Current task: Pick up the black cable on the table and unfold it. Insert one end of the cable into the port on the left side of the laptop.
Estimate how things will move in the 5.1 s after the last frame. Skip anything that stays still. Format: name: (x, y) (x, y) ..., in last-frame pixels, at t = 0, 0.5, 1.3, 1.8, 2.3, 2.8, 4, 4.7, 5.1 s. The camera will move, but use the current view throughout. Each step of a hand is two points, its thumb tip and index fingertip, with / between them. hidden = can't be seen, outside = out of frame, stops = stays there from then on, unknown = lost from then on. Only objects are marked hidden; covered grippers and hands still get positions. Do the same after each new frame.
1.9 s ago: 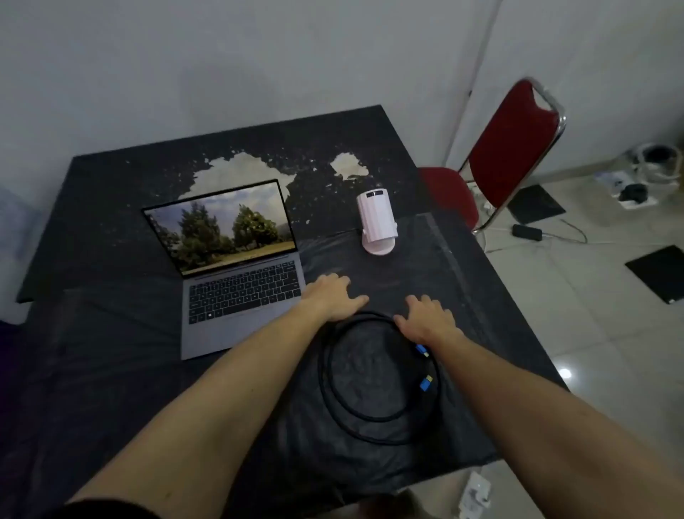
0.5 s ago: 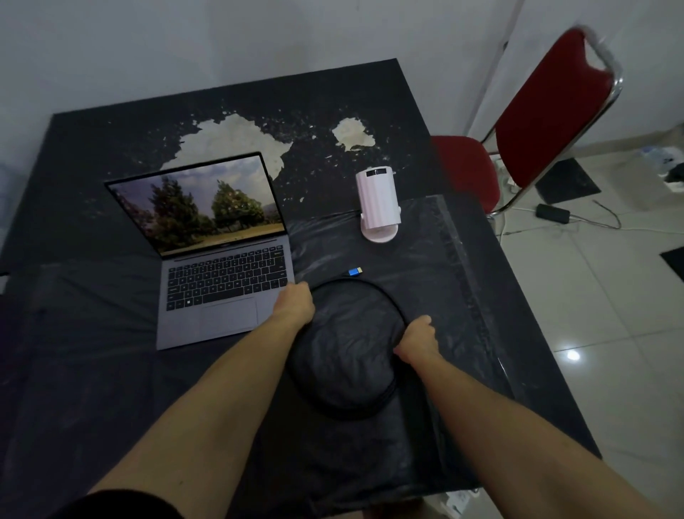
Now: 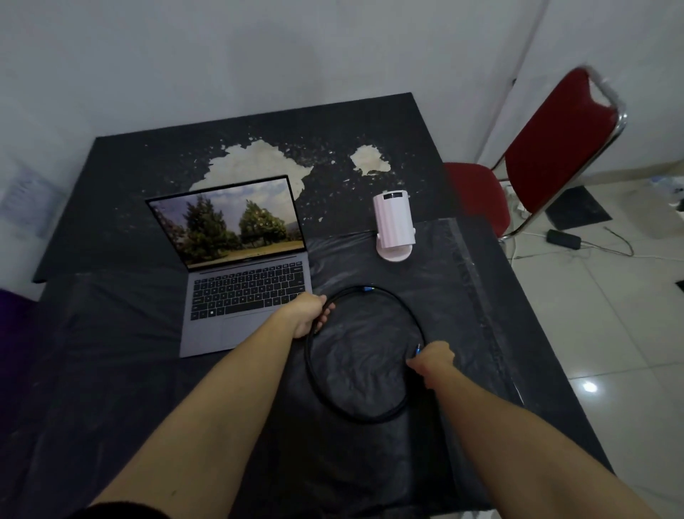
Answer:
black cable with blue connectors: (363, 419) (377, 408) (168, 198) (94, 106) (152, 140) (159, 182) (167, 200) (109, 246) (130, 251)
left hand: (322, 297)/(334, 309) (322, 304)/(334, 308) (79, 127)/(92, 129) (21, 67)/(24, 52) (91, 114)/(99, 119) (119, 181)/(126, 181) (103, 214)/(109, 209) (154, 313)/(157, 303) (171, 310)/(176, 314)
right hand: (411, 356)/(433, 355) (429, 329)/(446, 327) (299, 69)/(298, 63) (192, 35)/(176, 34) (221, 104)/(207, 100) (224, 174)/(217, 179) (191, 174)/(186, 166) (233, 303)/(227, 288) (266, 318)/(264, 298)

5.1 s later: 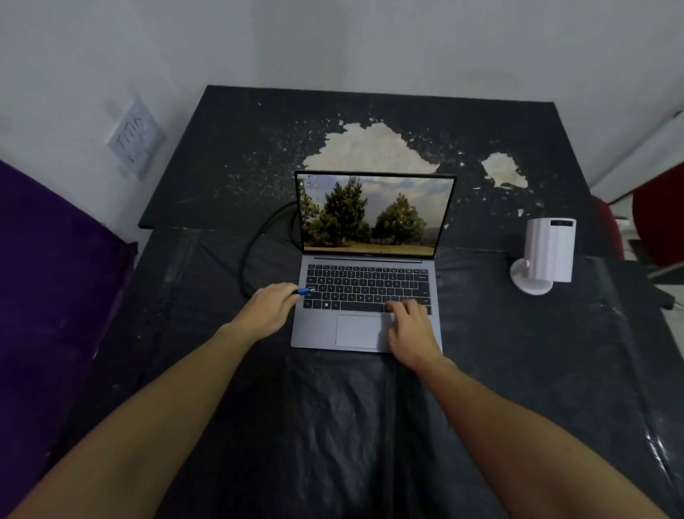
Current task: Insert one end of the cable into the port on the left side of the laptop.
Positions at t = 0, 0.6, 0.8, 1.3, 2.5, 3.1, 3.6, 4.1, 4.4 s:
black cable with blue connectors: (266, 223) (266, 228) (268, 228) (267, 227) (256, 221) (253, 216) (252, 215) stops
left hand: (297, 295)/(298, 300) (301, 290)/(299, 291) (303, 288)/(307, 282) (303, 281)/(300, 274) (282, 287)/(285, 274) (280, 289)/(285, 277) (284, 285)/(287, 274) (289, 283)/(291, 272) (291, 281)/(294, 271)
right hand: (393, 328)/(390, 304) (401, 326)/(408, 302) (403, 326)/(412, 301) (405, 319)/(413, 297) (407, 310)/(422, 294) stops

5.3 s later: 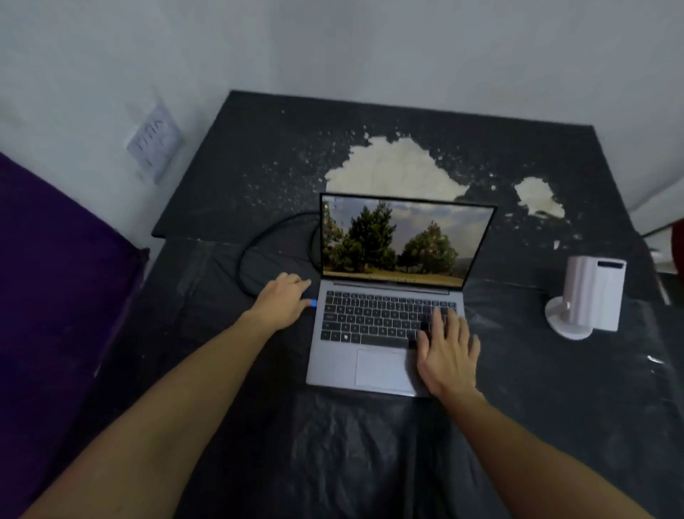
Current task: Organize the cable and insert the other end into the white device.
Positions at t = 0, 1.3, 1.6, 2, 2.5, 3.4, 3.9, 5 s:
black cable with blue connectors: (267, 229) (331, 213) (331, 174) (353, 132) (364, 96) (471, 87) (497, 156) (513, 256)
left hand: (310, 297)/(308, 277) (313, 211)/(316, 211) (310, 168)/(313, 166) (308, 146)/(307, 135) (398, 145)/(404, 147) (494, 182)/(488, 171) (523, 115)/(534, 118) (548, 324)/(559, 317)
right hand: (423, 334)/(438, 312) (352, 166)/(352, 166) (340, 189)/(348, 170) (374, 130)/(381, 145) (398, 83)/(387, 88) (527, 97)/(516, 88) (528, 195)/(518, 187) (621, 347)/(645, 364)

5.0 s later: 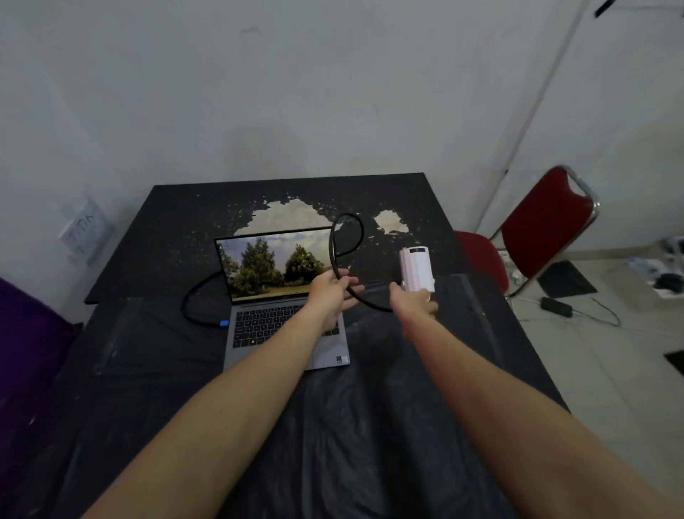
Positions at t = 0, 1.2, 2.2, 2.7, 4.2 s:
black cable with blue connectors: (333, 251) (408, 366) (410, 360) (408, 364) (376, 371)
left hand: (345, 281)/(351, 276) (424, 263)/(402, 266) (421, 255)/(411, 272) (425, 256)/(406, 266) (400, 250)/(380, 248)
right hand: (393, 287)/(420, 298) (434, 302)/(432, 306) (432, 293)/(428, 296) (433, 294)/(426, 296) (433, 288)/(440, 284)

